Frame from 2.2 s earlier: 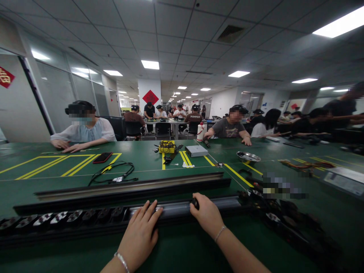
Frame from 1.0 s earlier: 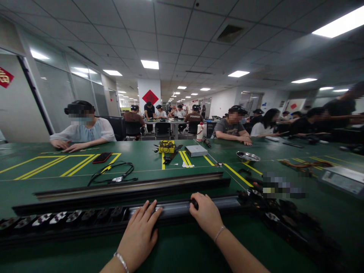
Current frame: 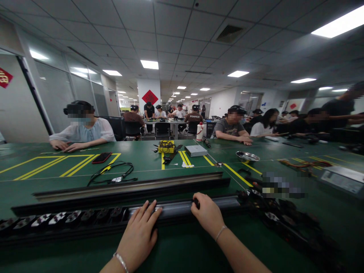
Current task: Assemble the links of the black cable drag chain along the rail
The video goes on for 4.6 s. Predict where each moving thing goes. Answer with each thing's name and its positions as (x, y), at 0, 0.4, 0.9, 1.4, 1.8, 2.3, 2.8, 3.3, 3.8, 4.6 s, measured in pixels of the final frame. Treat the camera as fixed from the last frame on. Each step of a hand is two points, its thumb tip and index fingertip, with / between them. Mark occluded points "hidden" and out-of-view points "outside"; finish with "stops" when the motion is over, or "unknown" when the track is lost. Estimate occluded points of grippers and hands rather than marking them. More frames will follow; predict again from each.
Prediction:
right hand: (196, 203)/(193, 203) (196, 203)/(193, 202) (195, 202)/(196, 197) (196, 202)/(195, 195) (197, 202)/(195, 196) stops

